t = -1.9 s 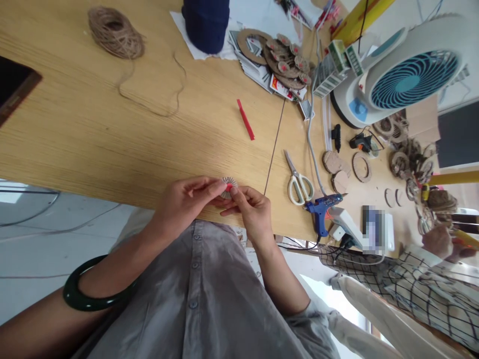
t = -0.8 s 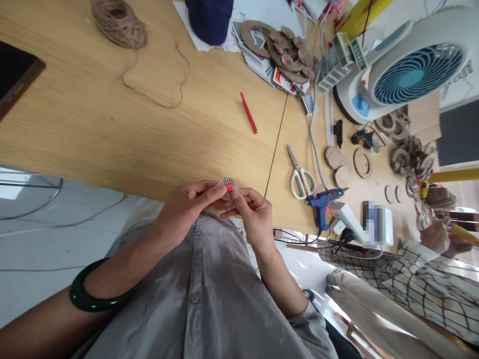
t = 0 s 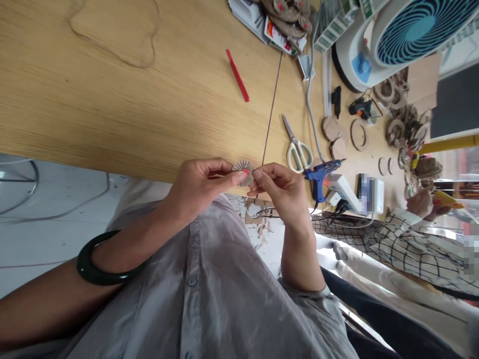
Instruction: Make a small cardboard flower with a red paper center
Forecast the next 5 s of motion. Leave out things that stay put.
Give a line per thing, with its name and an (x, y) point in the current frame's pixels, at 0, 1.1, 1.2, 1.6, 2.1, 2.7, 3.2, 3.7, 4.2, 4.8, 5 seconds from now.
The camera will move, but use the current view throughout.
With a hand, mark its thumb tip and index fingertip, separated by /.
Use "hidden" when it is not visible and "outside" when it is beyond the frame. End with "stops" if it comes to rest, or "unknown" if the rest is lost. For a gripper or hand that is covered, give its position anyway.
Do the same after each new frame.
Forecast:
small cardboard flower with red center: (244, 173) (233, 167) (230, 164) (216, 155) (217, 162) (218, 160) (218, 160) (218, 162) (219, 162) (224, 160) (223, 165)
white-handled scissors: (295, 145) (295, 145) (295, 145) (295, 145) (294, 144) (294, 143) (293, 142) (294, 144) (299, 144) (308, 165) (292, 173)
left hand: (250, 171)/(245, 178) (240, 168)/(230, 172) (237, 165)/(228, 169) (218, 157)/(215, 159) (219, 165)/(214, 166) (220, 163)/(216, 165) (220, 163)/(215, 165) (220, 164)/(218, 164) (221, 164)/(218, 162) (225, 163)/(223, 163) (226, 166)/(222, 166)
right hand: (254, 167)/(254, 179) (288, 165)/(283, 175) (297, 165)/(292, 174) (299, 172)/(293, 178) (293, 167)/(288, 162) (291, 159)/(291, 151) (290, 161)/(290, 154) (292, 156)/(297, 147) (295, 150)/(297, 142) (304, 176)/(289, 156) (294, 183)/(277, 168)

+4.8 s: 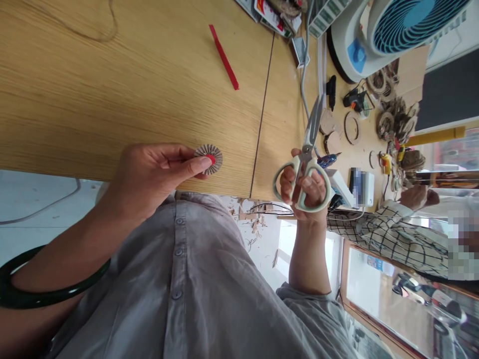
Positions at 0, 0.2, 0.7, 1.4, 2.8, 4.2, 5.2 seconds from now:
small cardboard flower with red center: (209, 160) (209, 166) (219, 168) (221, 169) (221, 166) (223, 167) (222, 171)
white-handled scissors: (305, 165) (288, 174) (278, 187) (277, 181) (242, 190) stops
left hand: (211, 164)/(208, 163) (212, 167)/(207, 166) (220, 169)/(215, 168) (224, 170)/(218, 169) (229, 164)/(222, 176) (231, 164)/(224, 175) (229, 169)/(224, 177)
right hand: (301, 176)/(284, 153) (290, 185)/(271, 167) (271, 193)/(263, 186) (269, 186)/(260, 178) (232, 213)/(228, 197) (231, 212)/(231, 203) (227, 220)/(232, 202)

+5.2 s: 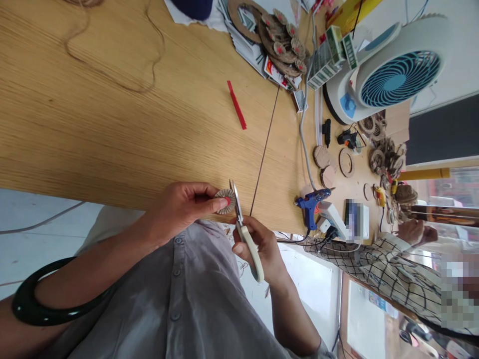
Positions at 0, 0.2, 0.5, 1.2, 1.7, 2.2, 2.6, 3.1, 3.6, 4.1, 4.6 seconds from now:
small cardboard flower with red center: (225, 201) (226, 203) (226, 204) (225, 207) (233, 201) (232, 206) (231, 208) (231, 207) (230, 210) stops
left hand: (232, 201)/(226, 206) (233, 203)/(228, 208) (232, 206)/(225, 209) (235, 209)/(229, 211) (245, 202)/(237, 205) (242, 206)/(236, 209) (240, 208)/(235, 213) (242, 210)/(238, 212) (242, 212)/(238, 211) (244, 214)/(239, 215) (242, 216)/(236, 218)
right hand: (225, 251)/(231, 230) (228, 248)/(232, 236) (230, 250)/(229, 231) (230, 254)/(232, 234) (235, 248)/(233, 231) (237, 249)/(236, 238) (238, 252)/(237, 237) (238, 250)/(235, 235) (234, 255)/(233, 233) (236, 253)/(240, 243) (233, 261)/(236, 241)

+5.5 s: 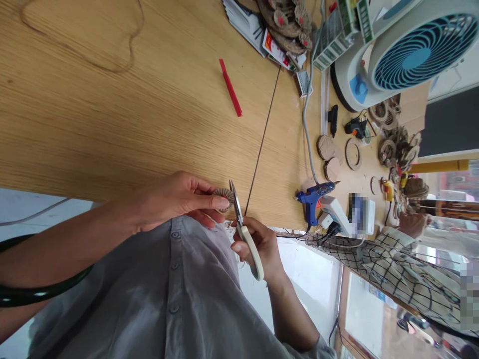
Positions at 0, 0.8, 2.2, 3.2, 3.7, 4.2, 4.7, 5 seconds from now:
white-handled scissors: (242, 227) (241, 229) (257, 210) (240, 225) (240, 226) stops
left hand: (237, 203)/(233, 209) (236, 209)/(225, 211) (242, 207)/(233, 208) (232, 195)/(220, 203) (232, 195)/(224, 201) (230, 200)/(222, 206) (228, 204)/(222, 207) (231, 203)/(226, 203)
right hand: (224, 253)/(232, 235) (225, 254)/(232, 234) (233, 209)/(242, 201) (222, 250)/(226, 225) (221, 251)/(228, 229) (224, 255)/(232, 238) (223, 259)/(227, 232) (224, 258)/(232, 238)

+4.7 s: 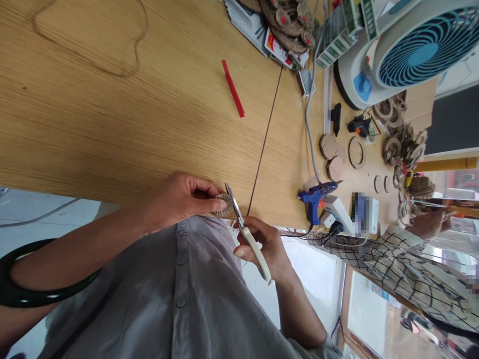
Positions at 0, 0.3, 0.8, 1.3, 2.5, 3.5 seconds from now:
small cardboard flower with red center: (222, 204) (222, 203) (221, 205) (221, 199) (210, 176) (219, 171)
white-handled scissors: (243, 229) (245, 229) (242, 230) (253, 225) (272, 199) (288, 189)
left hand: (231, 204)/(225, 207) (235, 203)/(229, 204) (234, 202)/(230, 206) (232, 197)/(228, 200) (215, 172)/(214, 174) (220, 166)/(221, 175)
right hand: (227, 258)/(231, 231) (228, 257)/(235, 237) (223, 259)/(233, 236) (234, 245)/(241, 227) (271, 203)/(274, 194) (226, 172)/(224, 188)

